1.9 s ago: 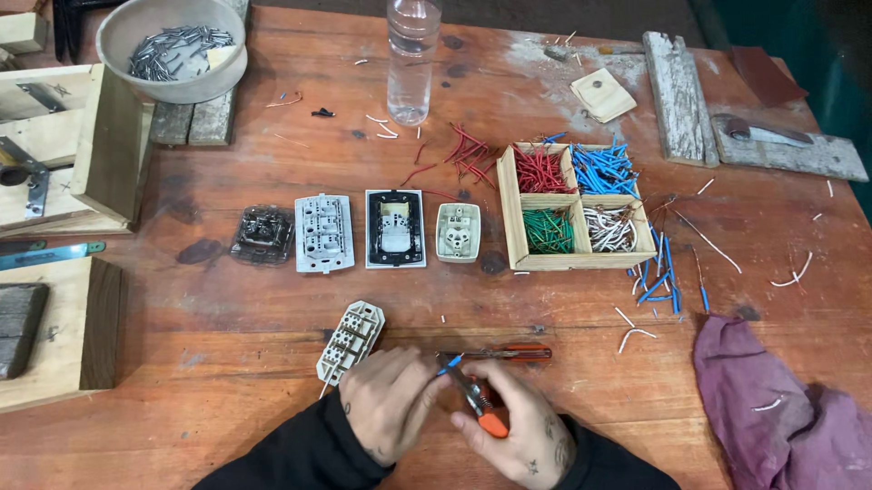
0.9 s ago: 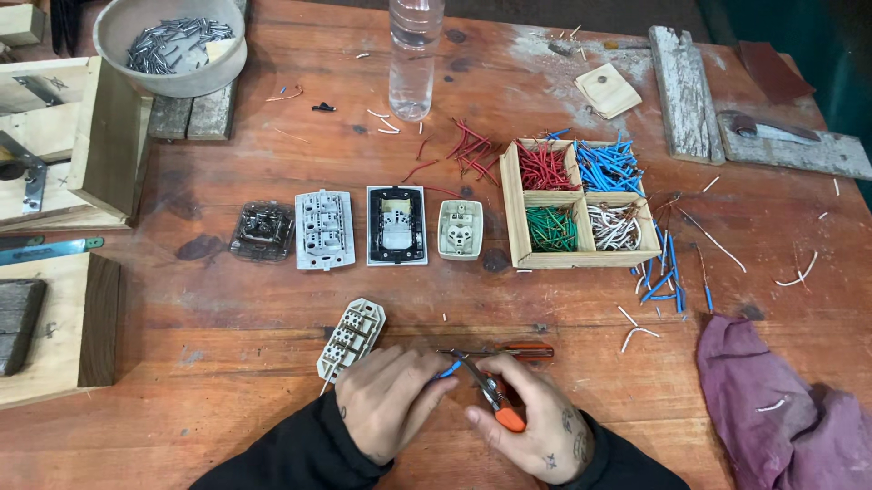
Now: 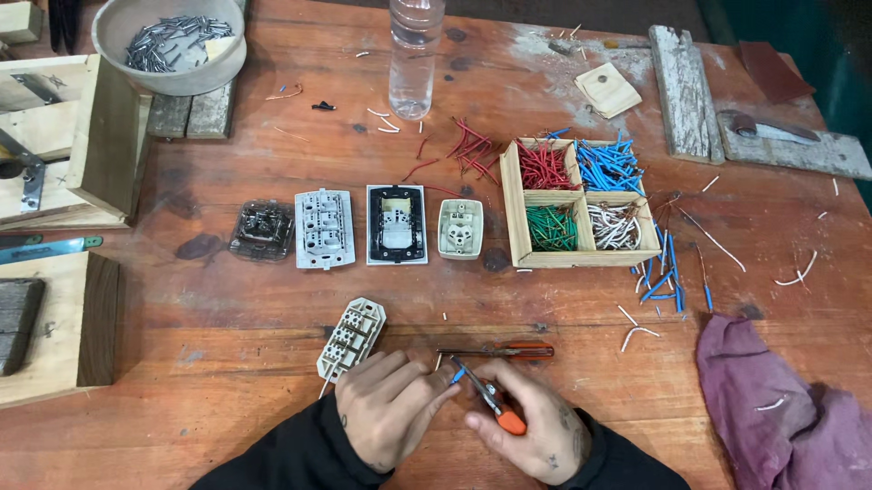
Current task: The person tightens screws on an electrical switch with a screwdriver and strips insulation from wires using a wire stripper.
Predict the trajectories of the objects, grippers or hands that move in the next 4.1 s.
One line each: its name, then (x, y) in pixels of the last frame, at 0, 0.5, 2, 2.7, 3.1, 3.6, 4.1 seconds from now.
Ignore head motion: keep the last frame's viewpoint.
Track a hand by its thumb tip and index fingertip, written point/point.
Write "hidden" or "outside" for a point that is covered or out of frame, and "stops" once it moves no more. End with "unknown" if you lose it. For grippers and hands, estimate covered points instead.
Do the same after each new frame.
orange-handled pruning shears: (495, 402) (493, 400) (513, 392) (543, 364) (566, 351) (563, 361) (564, 360)
blue insulated wire: (456, 377) (451, 371) (409, 419) (467, 431) (435, 401) (475, 423) (465, 419)
left hand: (459, 381)/(438, 381) (450, 384)/(439, 375) (442, 375)/(444, 395) (497, 447)/(478, 420) (453, 413)/(441, 406) (508, 443)/(512, 414) (497, 427)/(504, 419)
right hand: (468, 419)/(460, 382) (477, 421)/(454, 381) (481, 419)/(481, 356) (558, 364)/(516, 331) (569, 335)/(540, 335) (556, 377)/(541, 325) (556, 370)/(542, 330)

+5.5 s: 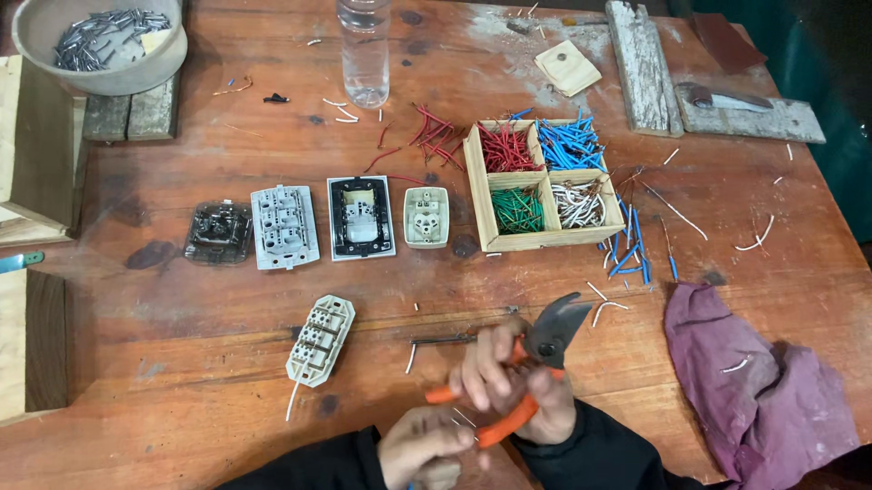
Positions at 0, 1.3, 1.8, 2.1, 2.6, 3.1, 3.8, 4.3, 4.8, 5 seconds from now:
orange-handled pruning shears: (529, 365) (527, 341) (528, 354) (559, 352) (552, 323) (473, 375) (471, 389) (458, 387) (468, 403) (455, 380)
blue insulated wire: hidden (438, 426) (435, 413) (434, 407) (404, 367) (412, 346) (428, 364) (418, 369) (428, 397) (410, 376)
left hand: (472, 434)/(487, 470) (462, 424)/(497, 446) (458, 413)/(487, 455) (463, 420)/(462, 410) (424, 372)/(449, 360) (398, 366)/(424, 351) (427, 386)/(405, 384) (419, 388)/(404, 380) (435, 421)/(417, 407) (423, 397)/(409, 393)
right hand: (538, 378)/(504, 368) (535, 322)/(513, 346) (512, 357)/(505, 369) (555, 346)/(537, 370) (542, 321)/(532, 341) (455, 409)/(451, 392) (442, 423)/(436, 379) (430, 427)/(444, 392) (433, 414)/(446, 395) (426, 410)/(442, 393)

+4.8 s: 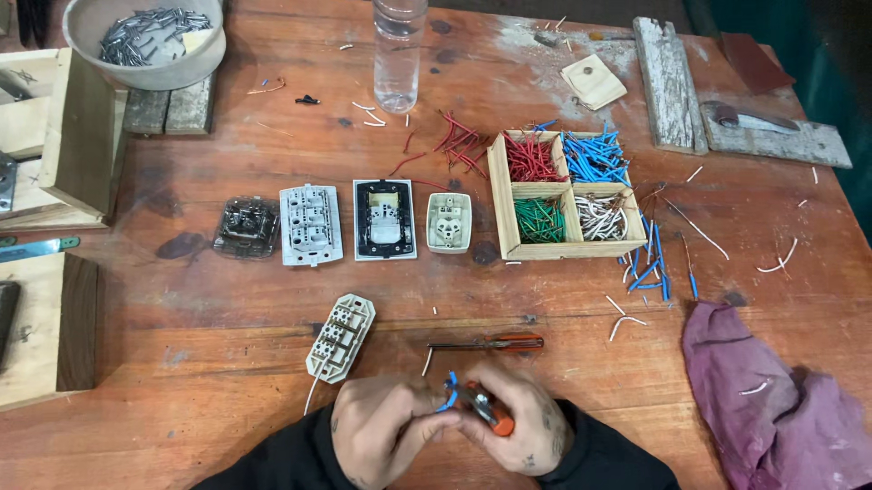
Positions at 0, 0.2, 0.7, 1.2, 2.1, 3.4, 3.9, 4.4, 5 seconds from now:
orange-handled pruning shears: (485, 407) (474, 383) (547, 355) (523, 363) (490, 367) (566, 335) (592, 336) (492, 363) (473, 407)
blue insulated wire: (450, 397) (431, 375) (529, 307) (446, 373) (467, 451) (467, 451) (444, 360) (429, 353) (445, 376)
left hand: (456, 421)/(439, 406) (445, 396)/(431, 392) (485, 411)/(475, 398) (386, 351)/(392, 324) (448, 389)/(449, 370) (477, 413)/(498, 404) (436, 376)/(449, 368) (411, 357)/(423, 349) (435, 387)/(421, 414)
right hand: (450, 416)/(463, 398) (444, 411)/(460, 395) (532, 353)/(515, 358) (500, 370)/(494, 372) (468, 372)/(477, 340) (557, 334)/(529, 314) (580, 337)/(551, 316) (477, 377)/(478, 338) (452, 415)/(455, 378)

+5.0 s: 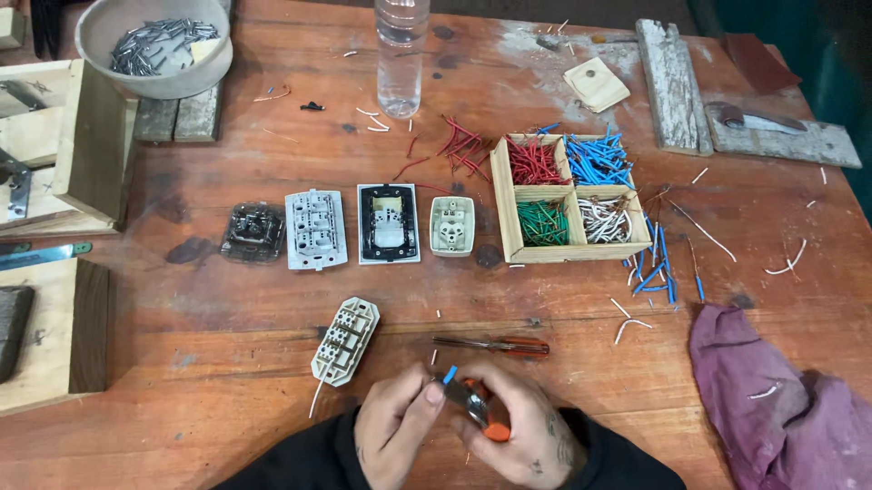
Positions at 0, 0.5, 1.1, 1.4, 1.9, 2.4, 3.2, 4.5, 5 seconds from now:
orange-handled pruning shears: (477, 408) (659, 330) (532, 366) (497, 376) (491, 393) (489, 394) (480, 386) stops
blue insulated wire: (448, 377) (426, 383) (471, 387) (448, 356) (462, 365) (462, 364) (458, 355) (455, 363) (453, 364)
left hand: (439, 387)/(424, 414) (419, 408)/(429, 405) (459, 399)/(464, 401) (443, 379)/(443, 375) (449, 378)/(450, 364) (447, 383)/(447, 376) (443, 371)/(445, 389) (439, 379)/(435, 375) (442, 384)/(438, 378)
right hand: (456, 416)/(458, 379) (640, 339)/(640, 324) (494, 384)/(495, 345) (474, 395)/(468, 348) (475, 402)/(472, 354) (475, 402)/(469, 365) (460, 401)/(470, 374) (466, 399)/(479, 363) (457, 398)/(478, 364)

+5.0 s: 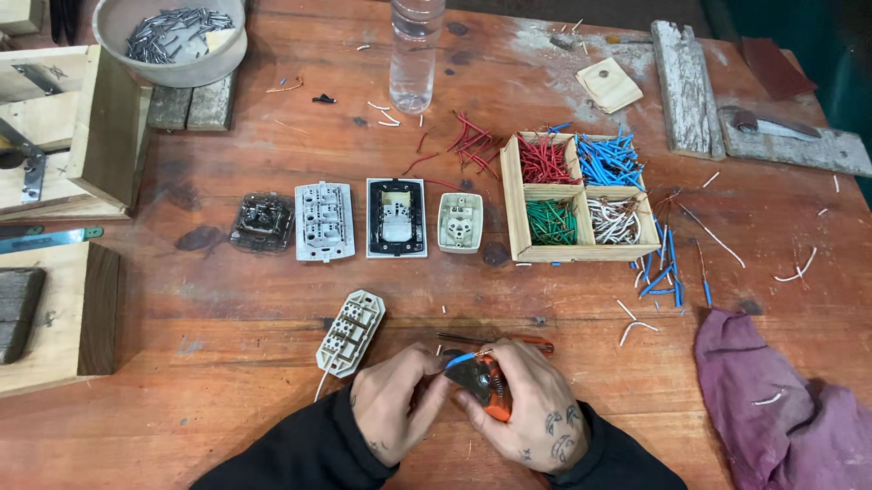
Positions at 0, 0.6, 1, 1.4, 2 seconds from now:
orange-handled pruning shears: (485, 382) (488, 388) (494, 395) (500, 405) (491, 399)
blue insulated wire: (458, 361) (466, 360) (468, 370) (466, 379) (466, 361)
left hand: (446, 380)/(442, 374) (445, 382)/(452, 376) (451, 387)/(438, 417) (447, 393)/(466, 409) (447, 377)/(456, 399)
right hand: (461, 395)/(481, 362) (467, 401)/(480, 367) (472, 403)/(486, 375) (482, 433)/(475, 420) (465, 412)/(482, 396)

